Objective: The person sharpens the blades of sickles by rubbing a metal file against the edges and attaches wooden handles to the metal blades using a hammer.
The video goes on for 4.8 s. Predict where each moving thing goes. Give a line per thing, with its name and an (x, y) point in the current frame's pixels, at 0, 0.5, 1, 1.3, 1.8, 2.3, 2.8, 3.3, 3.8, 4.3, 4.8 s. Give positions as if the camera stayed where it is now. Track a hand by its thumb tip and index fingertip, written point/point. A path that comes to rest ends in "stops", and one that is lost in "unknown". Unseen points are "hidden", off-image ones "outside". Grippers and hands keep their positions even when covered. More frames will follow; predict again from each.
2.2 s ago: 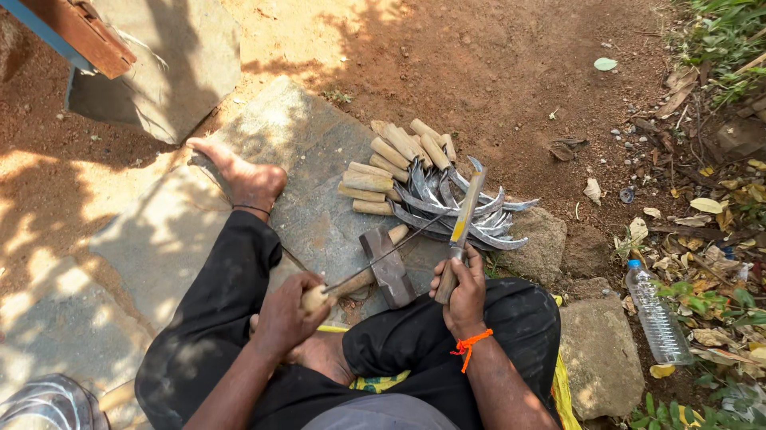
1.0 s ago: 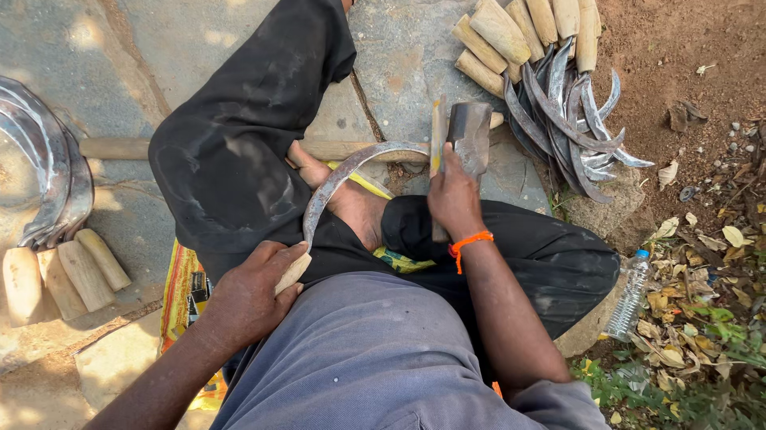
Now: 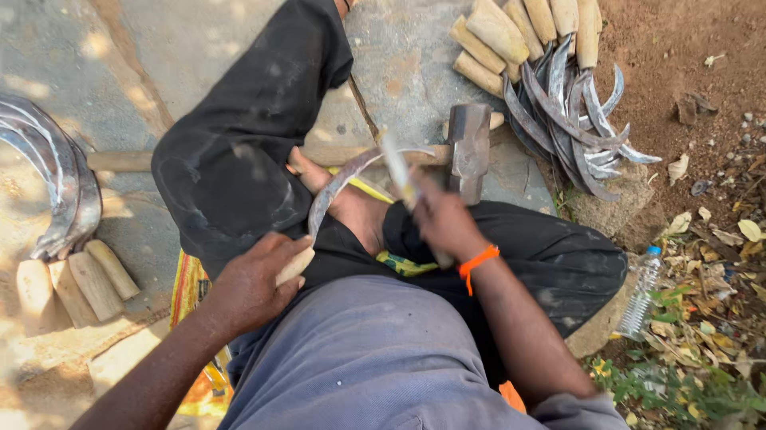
sickle with wooden handle: (328, 195) (333, 190) (335, 185) (340, 213) (349, 196) (352, 113) outside (519, 23) (379, 208) (83, 141) hidden
metal file with dark wooden handle: (414, 203) (429, 178) (358, 243) (443, 140) (402, 207) (445, 169) (461, 164) (464, 179) (433, 164) (423, 149) (428, 164)
flat yellow file strip: (397, 170) (417, 145) (330, 218) (420, 99) (434, 118) (446, 134) (463, 128) (467, 141) (436, 128) (430, 111) (430, 125)
left hand: (300, 281)/(311, 234) (305, 277)/(315, 231) (307, 273)/(315, 227) (261, 228)/(281, 219) (272, 223)/(286, 211) (300, 217)/(295, 176) (357, 79)/(401, 57) (364, 172)/(383, 127) (316, 268)/(312, 220) (84, 218)/(62, 207) (78, 188)/(22, 164)
right hand: (416, 205)/(415, 168) (414, 197)/(411, 164) (379, 240)/(369, 210) (445, 166)/(443, 128) (397, 217)/(391, 187) (446, 171)/(469, 141) (448, 175)/(460, 145) (475, 176)/(487, 137) (443, 162)/(441, 144) (421, 162)/(416, 139) (500, 144)/(495, 123)

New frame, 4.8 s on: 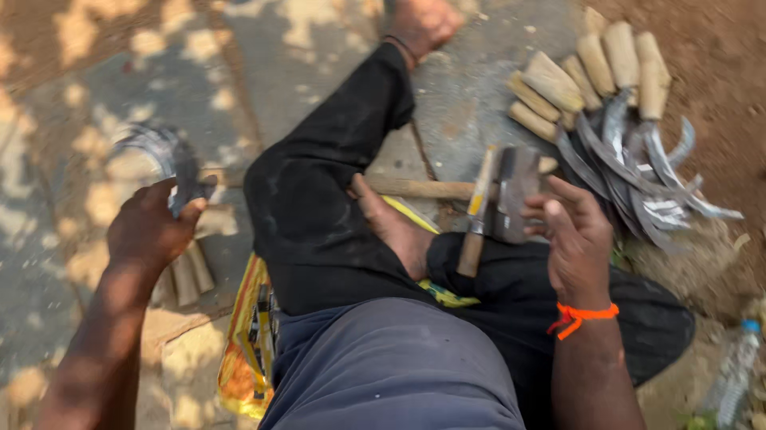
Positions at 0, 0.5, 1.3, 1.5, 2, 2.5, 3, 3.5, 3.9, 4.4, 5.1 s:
sickle with wooden handle: (614, 165) (614, 165) (625, 173) (470, 208) (472, 87) (481, 195) (487, 215) (564, 192) (481, 197) (473, 185) (472, 217)
metal file with dark wooden handle: (478, 217) (524, 240) (503, 233) (508, 230) (540, 234) (571, 289) (575, 263) (566, 284) (507, 262) (495, 237) (478, 202)
flat yellow file strip: (482, 183) (522, 203) (502, 198) (509, 194) (536, 203) (580, 254) (581, 219) (572, 247) (506, 226) hidden hidden
left hand: (205, 203)/(176, 182) (581, 160)/(607, 118) (544, 178)/(552, 150) (432, 212)/(451, 187) (458, 176)/(459, 149) (442, 154)/(455, 154) (497, 216)/(497, 193) (568, 195)/(585, 181) (552, 209)/(554, 199) (506, 240)/(503, 236) (494, 237)/(487, 237)
right hand: (548, 206)/(546, 187) (529, 237)/(535, 229) (506, 247)/(510, 237) (505, 254)/(516, 245) (525, 259)/(545, 236) (557, 335)/(579, 301) (561, 307)/(591, 272) (556, 309)/(567, 286) (483, 277)/(487, 229) (457, 234)/(470, 207) (455, 239)/(487, 208)

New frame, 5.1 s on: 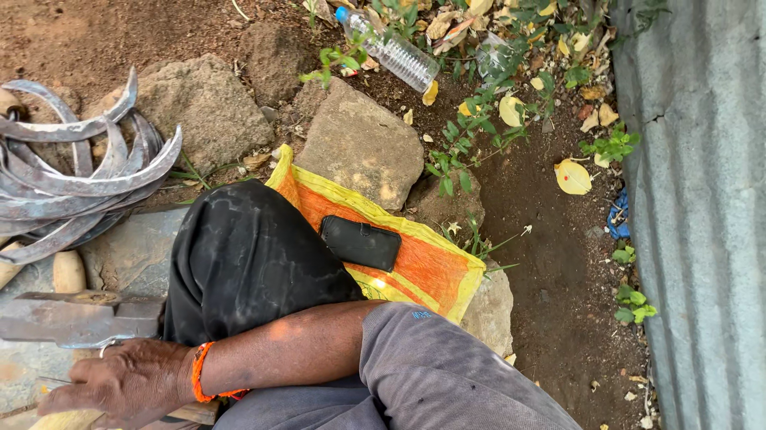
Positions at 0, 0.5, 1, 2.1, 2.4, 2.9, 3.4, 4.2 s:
sickle with wooden handle: (54, 423) (55, 428) outside outside (53, 329) outside outside outside
metal file with dark wooden handle: (60, 385) (51, 381) (102, 422) (115, 405) (128, 396) (172, 348) (129, 332) (178, 368)
flat yellow file strip: hidden hidden (35, 417) (44, 400) (70, 391) (130, 344) (84, 336) (145, 377)
left hand: (124, 349)/(127, 352) (66, 378)/(80, 380) outside (141, 402)/(107, 379) (147, 402)/(123, 380) outside outside outside
right hand: outside/(40, 408) (101, 428)/(43, 410) outside/(67, 408) (105, 429)/(92, 394) (104, 397)/(101, 369) (182, 354)/(136, 327) (126, 325)/(74, 325) (172, 356)/(127, 354)

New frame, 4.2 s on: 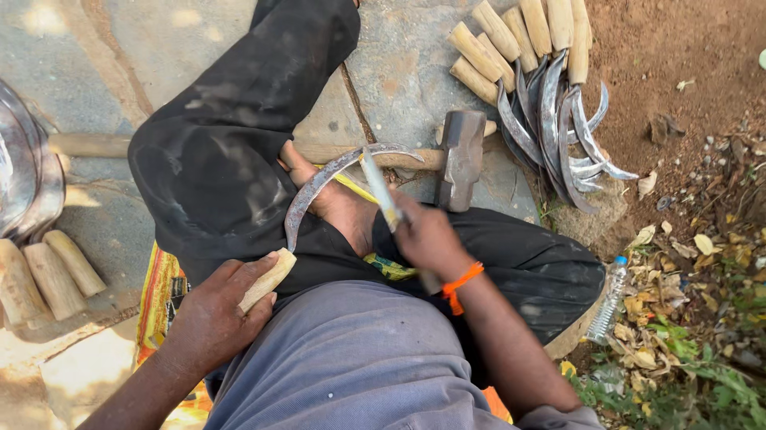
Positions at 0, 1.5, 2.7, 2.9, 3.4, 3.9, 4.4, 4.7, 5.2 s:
sickle with wooden handle: (306, 195) (328, 195) (419, 160) (423, 154) (417, 149) (416, 155) (394, 152) stops
metal file with dark wooden handle: (394, 217) (368, 238) (497, 223) (498, 205) (457, 191) (448, 192) (477, 192) (460, 209) (416, 238)
flat yellow file strip: (379, 189) (351, 213) (492, 192) (490, 176) (447, 171) (439, 169) (485, 146) (515, 182) (497, 246)
left hand: (273, 298)/(274, 254) (288, 271)/(279, 229) (423, 146)/(406, 131) (425, 148)/(402, 139) (429, 151)/(408, 142) (424, 155)/(406, 145) (445, 203)/(460, 177) (425, 243)/(430, 186) (377, 237)/(379, 223)
right hand: (407, 212)/(406, 176) (380, 240)/(377, 217) (488, 275)/(503, 225) (488, 264)/(507, 214) (464, 234)/(468, 191) (452, 226)/(453, 188) (467, 226)/(473, 199) (447, 235)/(448, 192) (420, 240)/(416, 246)

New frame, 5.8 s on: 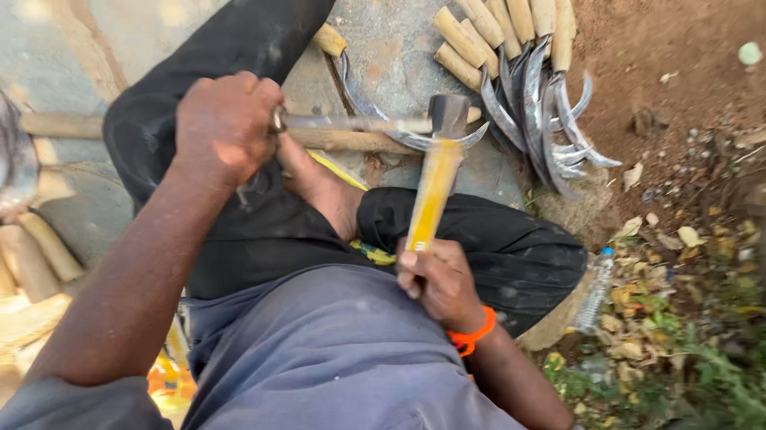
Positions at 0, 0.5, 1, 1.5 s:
metal file with dark wooden handle: (317, 122) (144, 166) (107, 284) (110, 269)
flat yellow file strip: (432, 197) (271, 162) (141, 313) (143, 306)
left hand: (277, 117)/(276, 104) (207, 217)/(213, 159) (135, 319)/(116, 309) (137, 302)/(116, 305)
right hand: (406, 253)/(408, 275) (286, 247)/(298, 230) (349, 209)/(345, 198) (358, 210)/(355, 193)

